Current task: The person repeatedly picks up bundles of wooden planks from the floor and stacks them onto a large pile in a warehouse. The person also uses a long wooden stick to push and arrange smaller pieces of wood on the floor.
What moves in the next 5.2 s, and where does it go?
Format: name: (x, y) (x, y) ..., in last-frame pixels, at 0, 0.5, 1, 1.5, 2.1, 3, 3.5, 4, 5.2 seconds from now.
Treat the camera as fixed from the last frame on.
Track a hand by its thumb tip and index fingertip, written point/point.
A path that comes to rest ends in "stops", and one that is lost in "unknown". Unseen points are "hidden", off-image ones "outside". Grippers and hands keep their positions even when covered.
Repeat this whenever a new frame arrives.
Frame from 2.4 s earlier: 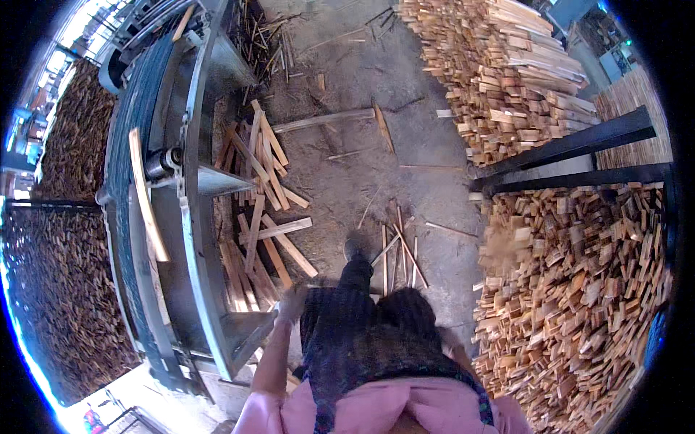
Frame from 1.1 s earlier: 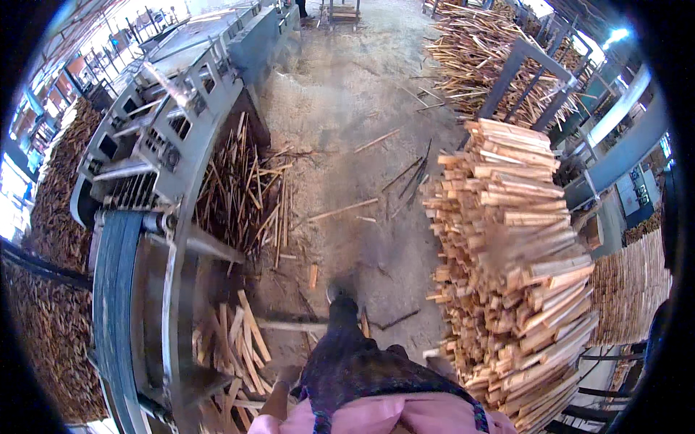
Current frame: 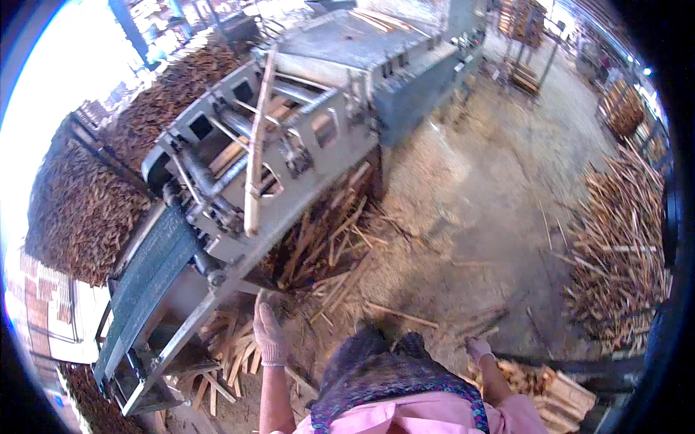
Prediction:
long wooden stick: (258, 141) (262, 113) (292, 95) (299, 129) (318, 244) (377, 260) (335, 207) (359, 216) (362, 216)
left hand: (265, 304)/(265, 290) (268, 201)/(245, 185) (320, 198)/(290, 182) (363, 232)/(338, 224) (439, 344)/(433, 346) (485, 311)/(477, 319) (362, 228)/(357, 235) (417, 236)/(410, 243) (438, 246)/(435, 254)
right hand: (466, 338)/(464, 342) (451, 286)/(454, 288) (425, 215)/(429, 214) (317, 147)/(304, 168) (349, 274)/(344, 287) (360, 268)/(365, 268) (317, 214)/(320, 212) (345, 219)/(350, 217) (346, 276)/(347, 271)

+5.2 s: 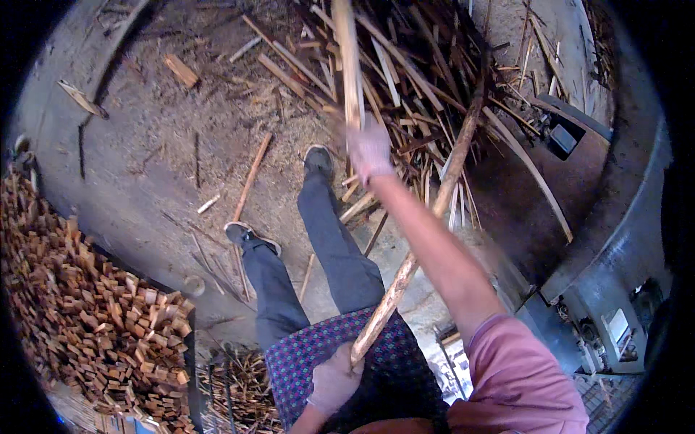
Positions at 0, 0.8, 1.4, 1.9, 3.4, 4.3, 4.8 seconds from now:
long wooden stick: (447, 190) (434, 194) (441, 207) (445, 198) (412, 217) (346, 259) (353, 214)
flat pale wooden plank: (349, 60) (319, 184) (482, 351) (467, 370) (268, 176) stops
heap of thin wood scraps: (407, 87) (407, 87) (407, 87) (407, 87) (401, 92) (367, 107) (368, 95)
left hand: (365, 359)/(352, 345) (354, 335)/(341, 320) (338, 305)/(322, 289) (335, 298)/(321, 285) (345, 343)/(332, 330) (255, 401)/(250, 397) (253, 350)/(247, 341)
right hand: (334, 123)/(344, 119) (384, 327)/(365, 293) outside outside (418, 156)/(415, 160) (308, 286)/(309, 289) (340, 212)/(337, 218)

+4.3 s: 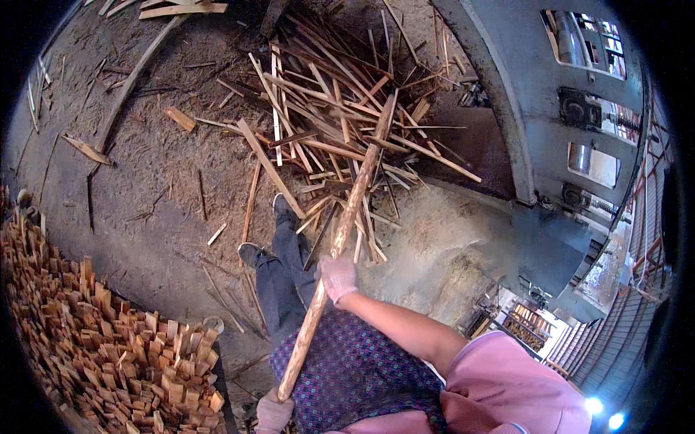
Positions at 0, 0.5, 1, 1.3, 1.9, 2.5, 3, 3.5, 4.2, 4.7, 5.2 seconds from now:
long wooden stick: (345, 226) (341, 189) (387, 104) (364, 164) (328, 231) (316, 231) (322, 230) (413, 322) (627, 97) hidden (619, 51)
heap of thin wood scraps: (331, 114) (330, 109) (330, 109) (331, 121) (334, 128) (322, 143) (317, 149) stops
left hand: (293, 400)/(287, 398) (281, 337)/(273, 332) (380, 159)/(367, 161) (365, 268)/(350, 266) (292, 398)/(277, 388) (250, 388)/(239, 377) (173, 389)/(164, 380) (188, 329)/(182, 314) unknown
right hand: (319, 257)/(321, 262) (330, 184)/(329, 191) (383, 83)/(379, 88) (375, 115)/(372, 126) (321, 217)/(319, 224) (296, 229)/(295, 233) (243, 290)/(237, 289) (312, 372)/(304, 365) (454, 322)/(458, 289) (268, 398)/(262, 388) (292, 373)/(287, 363)

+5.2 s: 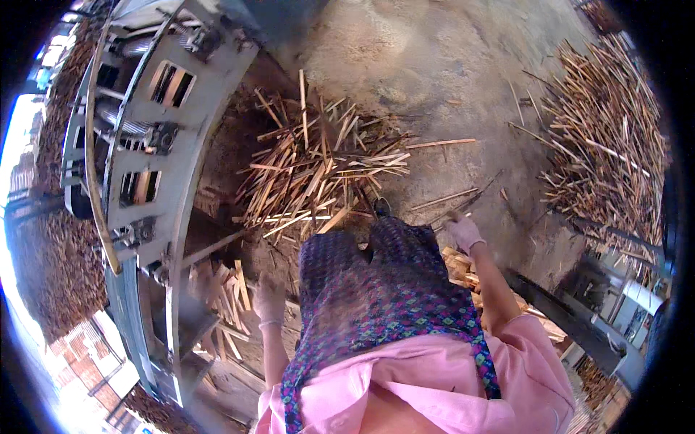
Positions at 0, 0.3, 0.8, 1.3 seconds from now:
left hand: (279, 285)/(265, 275) (290, 278)/(285, 270) (265, 275)/(265, 266) (252, 250)/(252, 240)
right hand: (444, 223)/(446, 218) (440, 248)/(447, 246) (396, 302)/(402, 298) (371, 234)/(367, 236)

